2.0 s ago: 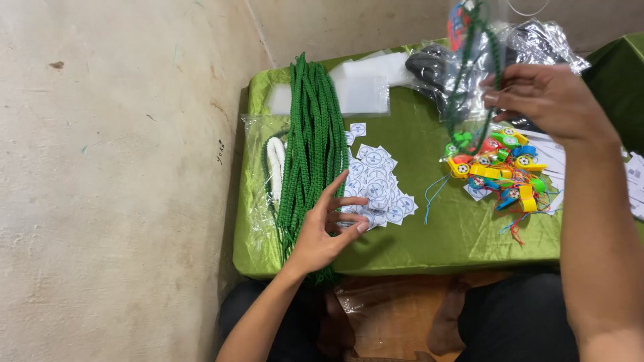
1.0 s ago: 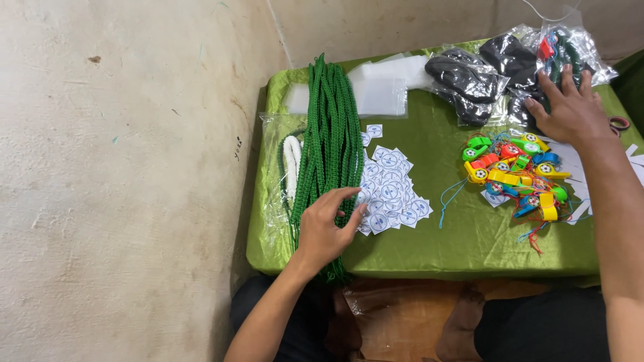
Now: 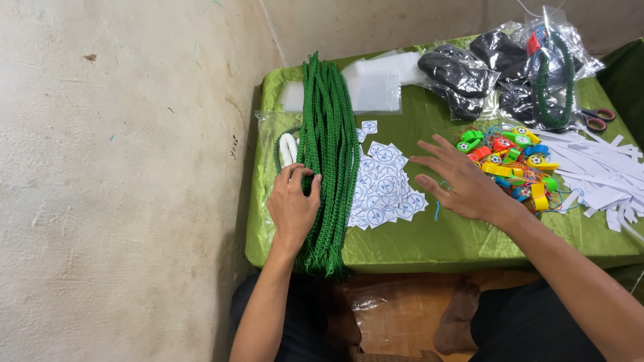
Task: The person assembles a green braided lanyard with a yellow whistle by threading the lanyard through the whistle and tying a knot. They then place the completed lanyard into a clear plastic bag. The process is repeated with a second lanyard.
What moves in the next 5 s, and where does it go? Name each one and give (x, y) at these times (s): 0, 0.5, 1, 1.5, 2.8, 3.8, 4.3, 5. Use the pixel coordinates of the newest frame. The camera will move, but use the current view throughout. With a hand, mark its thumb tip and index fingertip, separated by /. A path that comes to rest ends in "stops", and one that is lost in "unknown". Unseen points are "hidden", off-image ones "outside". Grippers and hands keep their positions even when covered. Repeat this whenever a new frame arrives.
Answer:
green braided lanyard: hidden (305, 168) (301, 176) (374, 184) (405, 233) (427, 186) (425, 179) (428, 196)
left hand: (317, 176)/(310, 176) (317, 179)/(309, 182) (293, 183)/(297, 178) (417, 274)/(399, 244) (338, 199)/(348, 176) (296, 187)/(317, 192) (289, 183)/(311, 185) (311, 203)/(329, 198)
right hand: (419, 177)/(414, 161) (395, 177)/(394, 159) (376, 197)/(365, 191) (388, 210)/(360, 205) (457, 255)/(428, 260) (502, 194)/(498, 172) (503, 188)/(508, 163) (454, 206)/(467, 177)

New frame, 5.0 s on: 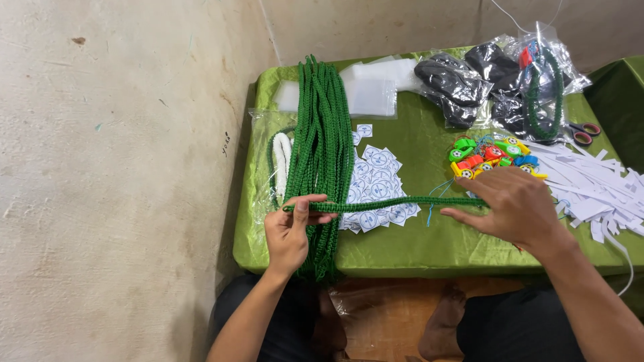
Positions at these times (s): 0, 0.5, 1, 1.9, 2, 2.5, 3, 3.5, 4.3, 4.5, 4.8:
green braided lanyard: (423, 200) (425, 204) (459, 213) (443, 218) (443, 218) (443, 224) (430, 234) (430, 235) (423, 231) (413, 228) (407, 231)
left hand: (306, 203)/(324, 199) (349, 253)/(361, 239) (353, 235)/(366, 224) (323, 214)/(353, 214) (319, 214)/(349, 211) (347, 229)/(357, 219) (371, 253)/(367, 235) (371, 251)/(367, 238) (364, 245)/(367, 227) (354, 239)/(356, 223) (357, 245)/(354, 224)
right hand: (447, 211)/(460, 182) (374, 273)/(360, 239) (388, 244)/(374, 224) (412, 227)/(400, 213) (414, 226)/(402, 212) (413, 230)/(403, 219) (406, 242)/(392, 229) (405, 245)/(392, 230) (408, 239)/(395, 222) (416, 232)/(402, 219) (411, 237)/(396, 223)

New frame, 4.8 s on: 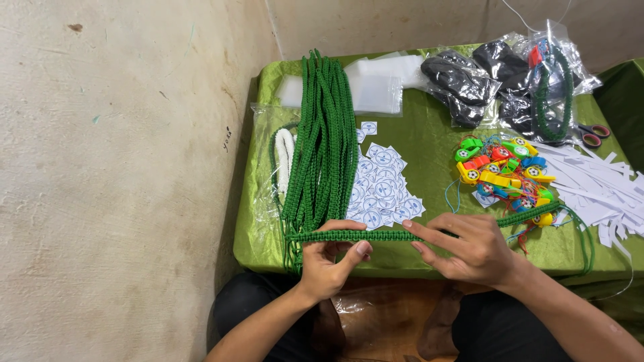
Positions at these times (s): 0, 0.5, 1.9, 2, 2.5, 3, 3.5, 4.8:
green braided lanyard: (419, 236) (410, 236) (398, 223) (398, 223) (391, 217) (385, 213) (388, 212) (379, 209)
left hand: (366, 248)/(364, 226) (370, 247)/(370, 229) (346, 229)/(349, 215) (346, 229)/(349, 217) (331, 222)/(337, 212) (321, 216)/(327, 209) (320, 212)/(327, 206) (309, 207)/(315, 201)
right hand: (421, 242)/(408, 227) (422, 240)/(410, 224) (439, 228)/(429, 215) (439, 226)/(430, 213) (449, 221)/(439, 209) (454, 218)/(446, 209) stops

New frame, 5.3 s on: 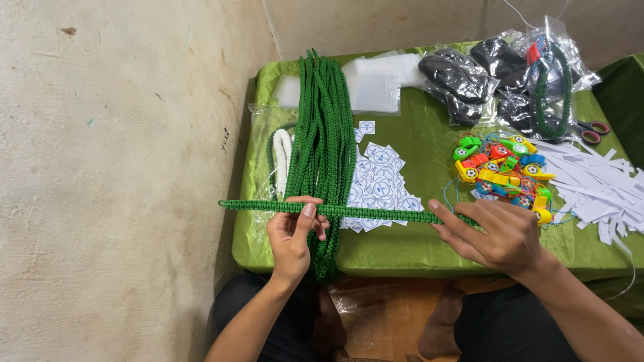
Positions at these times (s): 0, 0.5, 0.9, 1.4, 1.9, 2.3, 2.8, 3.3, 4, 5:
green braided lanyard: (382, 214) (378, 213) (380, 216) (375, 216) (370, 202) (368, 198) (363, 193) (362, 193) (362, 189) (345, 189)
left hand: (313, 208)/(320, 203) (311, 210)/(317, 203) (312, 211)/(320, 205) (306, 208)/(314, 203) (292, 199)/(300, 193) (289, 196)/(297, 189) (283, 193)/(291, 187) (288, 193)/(295, 187) (279, 188)/(286, 182) (240, 185)/(251, 181)
right hand: (443, 217)/(436, 205) (451, 215)/(444, 210) (457, 214)/(455, 207) (454, 214)/(447, 214) (454, 214)/(454, 200) (463, 212)/(457, 194) (471, 205)/(467, 189) (481, 207)/(479, 192) (490, 207)/(490, 186) (522, 215)/(512, 195)

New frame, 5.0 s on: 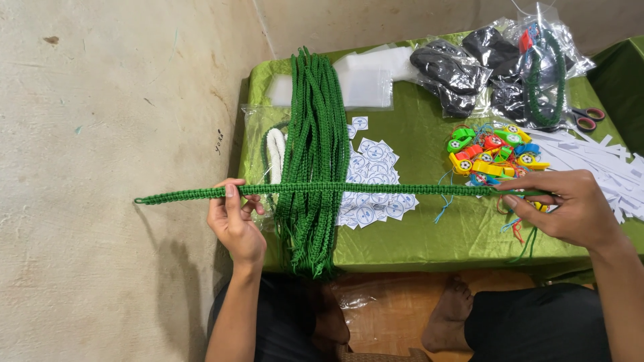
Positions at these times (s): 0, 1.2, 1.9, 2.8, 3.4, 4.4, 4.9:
green braided lanyard: (337, 187) (341, 233) stops
yellow soccer-ball whistle with yellow string: (486, 168) hidden (485, 164) (464, 142) (576, 263) (419, 150) (416, 150)
left hand: (231, 188)/(243, 183) (335, 231)/(335, 218) (342, 237)/(342, 225) stops
right hand: (517, 205)/(505, 186) (459, 176)/(478, 184) (484, 154)/(490, 144) (466, 164)/(475, 136) (567, 277)/(607, 250) (428, 156)/(425, 138) (418, 280)/(415, 273)

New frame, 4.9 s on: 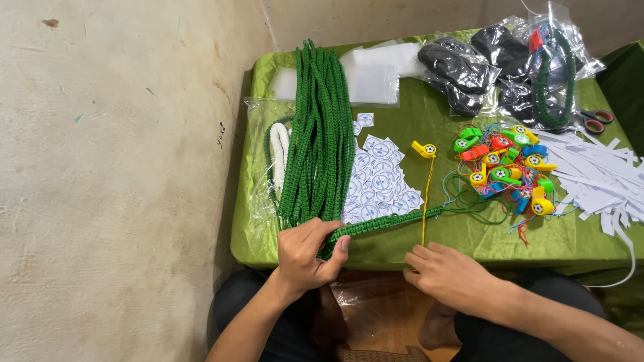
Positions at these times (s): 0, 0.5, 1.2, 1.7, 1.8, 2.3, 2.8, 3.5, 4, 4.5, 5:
left hand: (345, 235)/(342, 225) (344, 236)/(343, 226) (346, 234)/(344, 226) (347, 235)/(346, 227) (347, 235)/(345, 227) (350, 242)/(350, 232) (356, 247)/(354, 237) (360, 246)/(357, 237) (366, 252)/(360, 242) (376, 264)/(370, 254) (376, 266)/(371, 256)
right hand: (419, 281)/(416, 274) (408, 271)/(402, 267) (415, 231)/(409, 231) (407, 230)/(413, 221) (406, 227)/(410, 221) (411, 239)/(406, 235) (418, 236)/(415, 225) (415, 242)/(411, 231) (417, 247)/(413, 248) (423, 277)/(427, 272) (430, 282)/(429, 277)

